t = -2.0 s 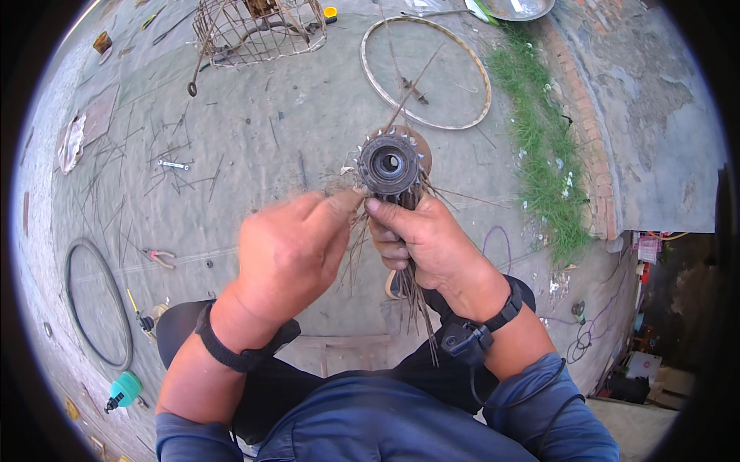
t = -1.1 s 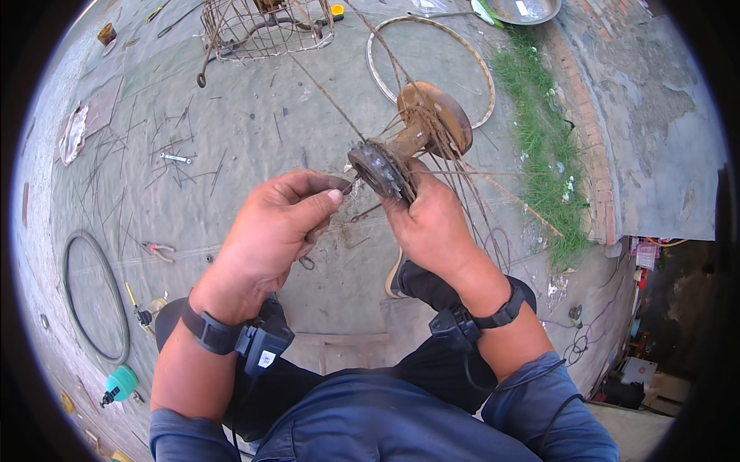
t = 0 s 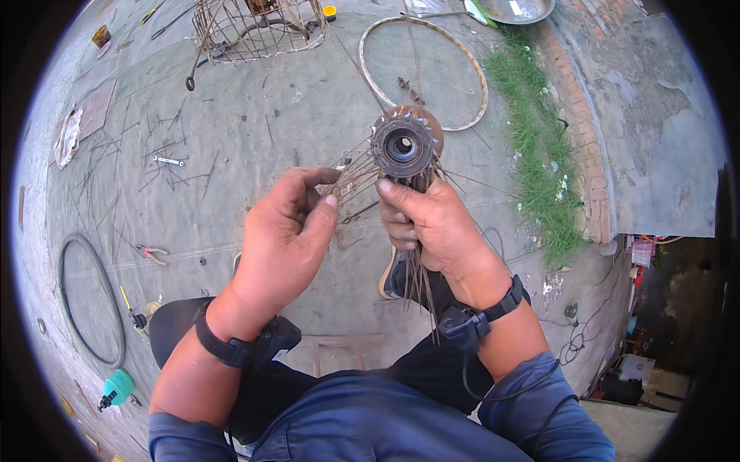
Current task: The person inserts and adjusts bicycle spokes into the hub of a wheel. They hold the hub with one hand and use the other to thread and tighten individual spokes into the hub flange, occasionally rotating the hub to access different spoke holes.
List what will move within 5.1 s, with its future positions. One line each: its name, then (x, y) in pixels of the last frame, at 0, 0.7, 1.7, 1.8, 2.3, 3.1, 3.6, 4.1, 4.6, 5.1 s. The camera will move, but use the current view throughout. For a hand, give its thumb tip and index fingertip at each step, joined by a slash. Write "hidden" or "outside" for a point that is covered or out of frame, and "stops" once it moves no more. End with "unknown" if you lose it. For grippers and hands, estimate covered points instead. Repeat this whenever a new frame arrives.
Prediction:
rusty bicycle hub with sprocket and spokes: (405, 143) (398, 150) (386, 160) (386, 163) (387, 163) (389, 162) (384, 164) stops
left hand: (329, 200)/(331, 180) (334, 197)/(342, 172) (332, 194)/(340, 167) (326, 197)/(332, 168) (336, 199)/(345, 172) (330, 195)/(342, 171) (331, 193)/(344, 167) (323, 198)/(339, 172) (325, 194)/(339, 165) (320, 199)/(337, 173)
right hand: (379, 183)/(386, 194) (370, 188)/(380, 202) (363, 199)/(374, 210) (362, 201)/(374, 213) unknown

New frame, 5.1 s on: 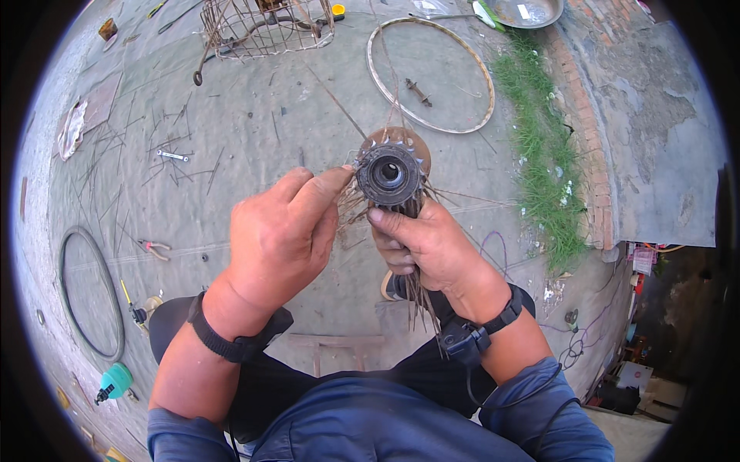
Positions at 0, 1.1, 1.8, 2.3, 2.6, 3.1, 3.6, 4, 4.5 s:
rusty bicycle hub with sprocket and spokes: (391, 171) (378, 179) (366, 187) stops
short metal spoke piece: hidden hidden (314, 151) (318, 162) (327, 169) hidden hidden hidden hidden
left hand: (327, 199)/(345, 173) (320, 196)/(349, 170) (289, 175)/(320, 158) (294, 186)/(326, 171) (299, 186)/(328, 174) (311, 193)/(338, 182) (321, 206)/(348, 199) (303, 186)/(325, 173) (314, 193)/(339, 180)
right hand: (369, 210)/(379, 222) (356, 222)/(365, 229) (349, 236)/(357, 239) (348, 236)/(352, 237) (348, 236)/(346, 235) (351, 239)/(339, 230) (352, 240)/(340, 233) (350, 238)/(338, 232) (349, 236)/(342, 237)

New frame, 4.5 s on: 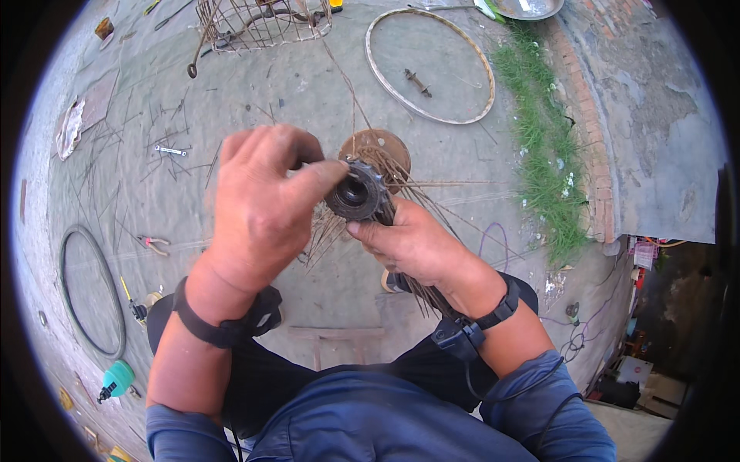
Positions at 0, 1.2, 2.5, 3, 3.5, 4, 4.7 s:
rusty bicycle hub with sprocket and spokes: (363, 181) (371, 179) (374, 178) (373, 175) (372, 174) (400, 150) (395, 156)
left hand: (310, 183)/(336, 169) (324, 200)/(353, 183) (317, 193)/(347, 178) (291, 172)/(320, 158) (292, 175)/(320, 157) (323, 200)/(342, 184) (329, 203)/(356, 183)
right hand: (347, 227)/(340, 228) (349, 221)/(349, 224) (356, 219)/(350, 219) (358, 219)/(348, 215) (358, 218)/(347, 214) (372, 187)/(381, 201) (369, 194)/(378, 206)

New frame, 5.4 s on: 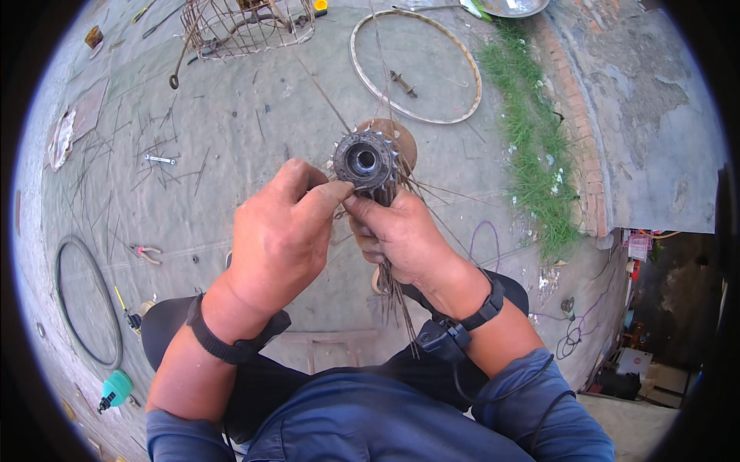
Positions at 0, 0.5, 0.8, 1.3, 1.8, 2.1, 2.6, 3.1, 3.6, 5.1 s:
left hand: (319, 207)/(343, 184) (330, 207)/(345, 184) (329, 209)/(345, 186) (338, 210)/(350, 186) (339, 210)/(349, 191) (340, 204)/(349, 189) (335, 210)/(346, 195) (324, 209)/(335, 192) stops
right hand: (344, 193)/(353, 205) (347, 189)/(352, 200) (351, 192)/(351, 196) (347, 196)/(342, 202) (346, 198)/(340, 202) (344, 200)/(337, 197) (347, 200)/(339, 196) (348, 192)/(354, 205) stops

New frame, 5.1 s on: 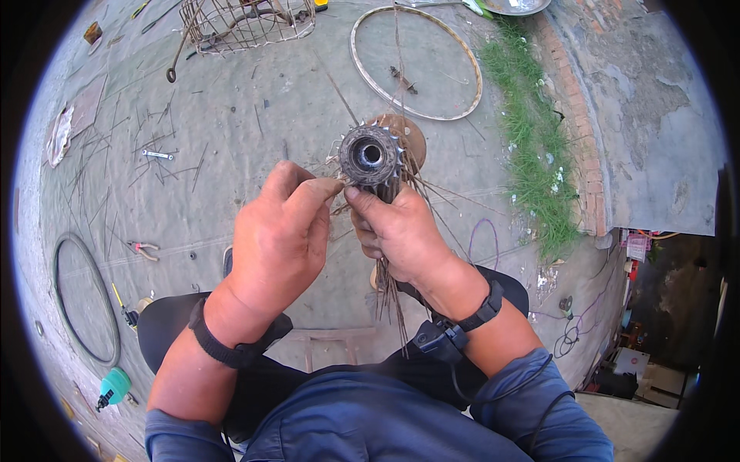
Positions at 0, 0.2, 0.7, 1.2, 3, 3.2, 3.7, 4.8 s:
rusty bicycle hub with sprocket and spokes: (377, 152) (370, 156) (374, 153) (366, 158) (367, 160) (365, 161) (362, 166) (372, 160)
short metal spoke piece: hidden hidden hidden hidden (305, 161) (319, 177) (324, 177) (311, 175)
left hand: (324, 203)/(339, 185) (330, 203)/(346, 187) (293, 195)/(315, 177) (317, 208)/(340, 184) (309, 179)/(306, 154) (347, 208)/(324, 149) (358, 208)/(315, 162) (344, 204)/(322, 160)
right hand: (347, 187)/(352, 200) (339, 195)/(343, 201) (344, 193)/(353, 210) (335, 197)/(337, 205) (341, 203)/(338, 199) (340, 206)/(331, 191) (342, 212)/(327, 192) (348, 203)/(343, 183)

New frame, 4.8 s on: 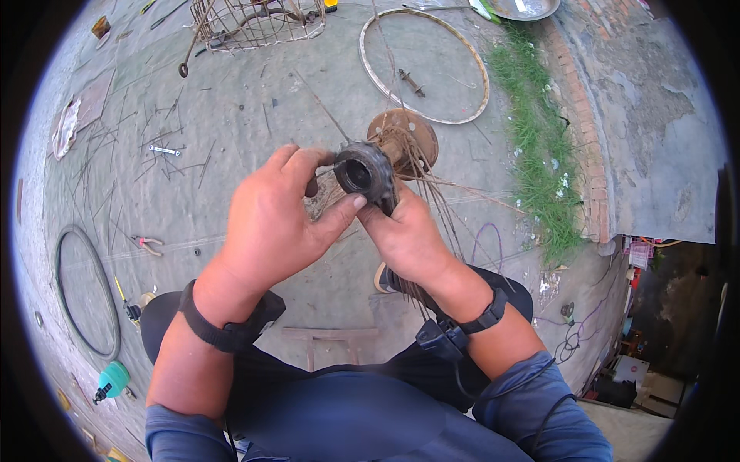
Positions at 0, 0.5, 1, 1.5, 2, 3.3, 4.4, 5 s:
rusty bicycle hub with sprocket and spokes: (382, 161) (395, 151) (400, 155) (396, 154) (368, 179) (368, 176) (371, 177) (362, 183)
short metal spoke piece: (321, 173) (314, 169) (281, 169) (258, 188) (250, 176) (243, 221) (252, 246) (227, 211)
left hand: (353, 203)/(333, 159) (336, 186)/(323, 168) (274, 184)/(287, 164) (262, 183)/(284, 161) (273, 169)/(291, 177) (284, 213)/(289, 208) (294, 219)/(299, 206) (275, 206)/(279, 202)
right hand: (357, 203)/(352, 183) (371, 201)/(376, 176) (395, 202)/(403, 175) (396, 202)/(400, 172) (383, 224)/(379, 183) (381, 222)/(374, 182) (376, 223)/(374, 177) (373, 226)/(371, 186)

